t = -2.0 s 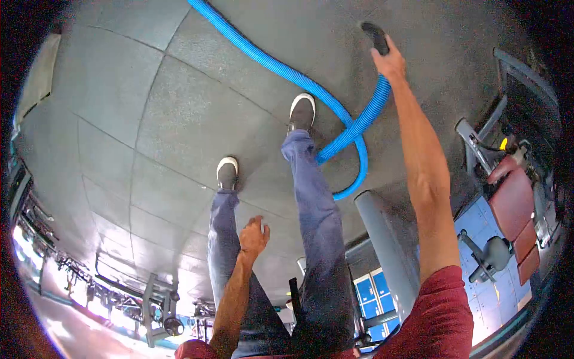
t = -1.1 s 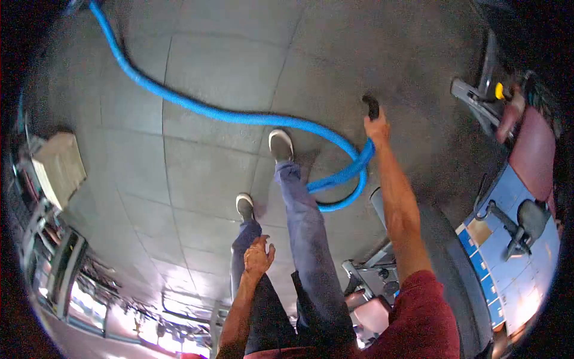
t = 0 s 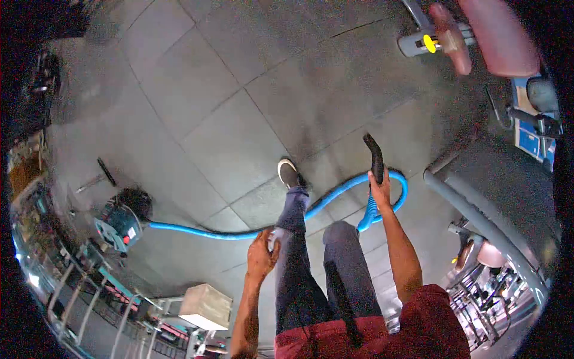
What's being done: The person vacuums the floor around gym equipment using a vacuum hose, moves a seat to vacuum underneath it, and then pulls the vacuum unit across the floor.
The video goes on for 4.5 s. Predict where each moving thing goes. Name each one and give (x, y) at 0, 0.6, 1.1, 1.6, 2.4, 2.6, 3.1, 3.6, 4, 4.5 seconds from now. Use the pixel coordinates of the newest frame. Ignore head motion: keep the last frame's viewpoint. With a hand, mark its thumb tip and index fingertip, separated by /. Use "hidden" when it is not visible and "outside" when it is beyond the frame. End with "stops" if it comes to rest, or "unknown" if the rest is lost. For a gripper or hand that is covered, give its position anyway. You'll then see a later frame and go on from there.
blue vacuum hose with black nozzle: (370, 214) (374, 164) (356, 76) (361, 30) (368, 1) (366, 1) outside outside (364, 6) (360, 12)
left hand: (279, 240)/(274, 230) (293, 97)/(288, 85) (273, 32)/(271, 26) (309, 12)/(311, 6) (335, 3)/outside stops
right hand: (370, 173)/(381, 166) (373, 120)/(390, 113) (352, 37)/(368, 34) outside outside outside outside outside outside outside

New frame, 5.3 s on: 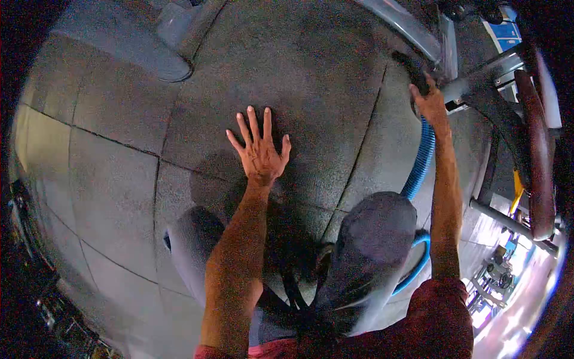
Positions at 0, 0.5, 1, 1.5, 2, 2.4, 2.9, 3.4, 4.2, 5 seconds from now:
blue vacuum hose with black nozzle: (422, 160) (439, 242) (432, 222) (431, 208) (413, 219) (415, 211) (411, 191) (413, 250) (429, 229) (417, 283)
right hand: (411, 85)/(422, 72) (416, 169)/(418, 152) (418, 140)/(422, 127) (432, 137)/(445, 119) (415, 129)/(432, 109) (424, 124)/(441, 105) (417, 119)/(435, 102) (436, 180)/(448, 170) (447, 160)/(459, 148) (441, 235)/(451, 224)

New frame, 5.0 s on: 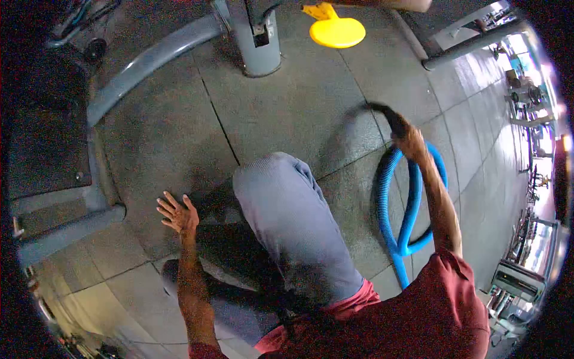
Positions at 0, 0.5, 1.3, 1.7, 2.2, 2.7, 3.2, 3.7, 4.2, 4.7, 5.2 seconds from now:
blue vacuum hose with black nozzle: (413, 202) (409, 215) (439, 178) (441, 170) (438, 155) (441, 168) (442, 104) (469, 119) (354, 46) (440, 92) (340, 54)
right hand: (394, 134)/(396, 114) (412, 245)/(418, 227) (443, 116)/(449, 110) (445, 113)/(452, 108) (434, 99)/(442, 89) (418, 112)/(419, 94) (415, 75)/(409, 67) outside outside outside outside

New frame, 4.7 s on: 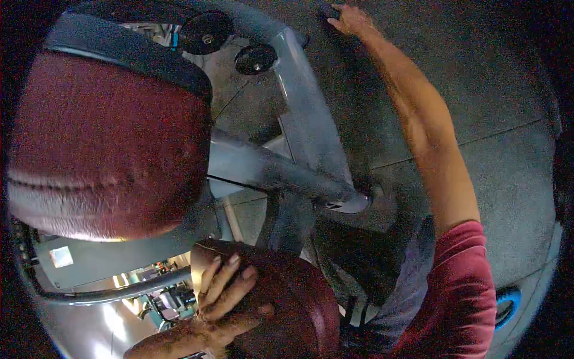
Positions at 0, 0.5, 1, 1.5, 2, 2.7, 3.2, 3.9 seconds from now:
blue vacuum hose with black nozzle: (509, 303) (443, 191) (471, 208) (497, 242) (502, 208) (524, 166) (532, 234) (533, 267)
left hand: (256, 327)/(269, 313) (255, 325)/(266, 312) (232, 298)/(241, 284) (228, 297)/(235, 278) (236, 301)/(241, 280) (243, 306)/(249, 294) (241, 297)/(235, 267) outside/(265, 278)
right hand: (331, 20)/(340, 8) (330, 63)/(331, 46) (362, 112)/(352, 92) (422, 188)/(414, 167) (465, 62)/(467, 43) unknown

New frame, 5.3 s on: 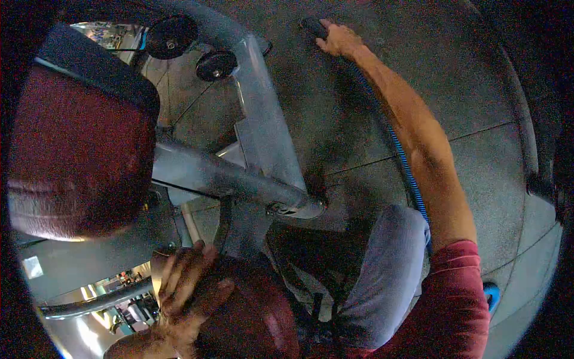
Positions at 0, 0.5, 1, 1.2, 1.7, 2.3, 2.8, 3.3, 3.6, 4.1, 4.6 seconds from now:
blue vacuum hose with black nozzle: (401, 157) (422, 171) (400, 188) (411, 210) (429, 276) outside outside outside hidden hidden hidden
left hand: (222, 297)/(235, 283) (247, 339)/(237, 271) (281, 307)/(271, 253) (280, 310)/(264, 269) (275, 315)/(271, 280) (289, 283)/(286, 254) outside outside unknown
right hand: (317, 40)/(323, 19) (366, 62)/(371, 38) (350, 149)/(349, 120) (358, 178)/(356, 143) (396, 236)/(403, 214) (410, 306)/(419, 300) outside unknown

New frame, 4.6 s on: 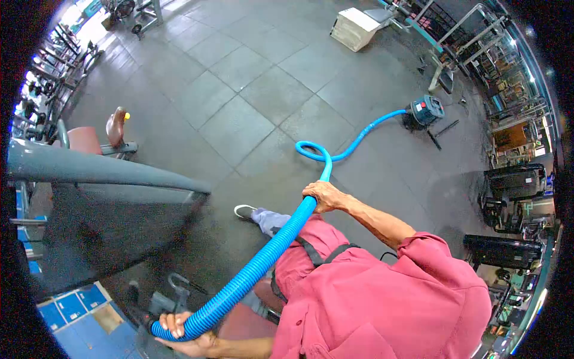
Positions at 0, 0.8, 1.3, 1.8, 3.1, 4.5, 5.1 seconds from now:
blue vacuum hose with black nozzle: (287, 235) (178, 223) (176, 217) (195, 241) (263, 244) (196, 322) (184, 321)
teal canister vacuum cleaner: (424, 112) (424, 112) (424, 112) (424, 112) (424, 112) (263, 324) (227, 355)
left hand: (151, 333)/(166, 329) (125, 283)/(131, 270) (135, 294)/(139, 277) (176, 341)/(169, 319) (106, 296)/(95, 289) outside (194, 339)/(197, 337)
right hand: (310, 211)/(308, 201) (271, 171)/(265, 161) (254, 146)/(249, 140) (268, 139)/(265, 134) (294, 214)/(295, 205) outside (202, 329)/(186, 317)

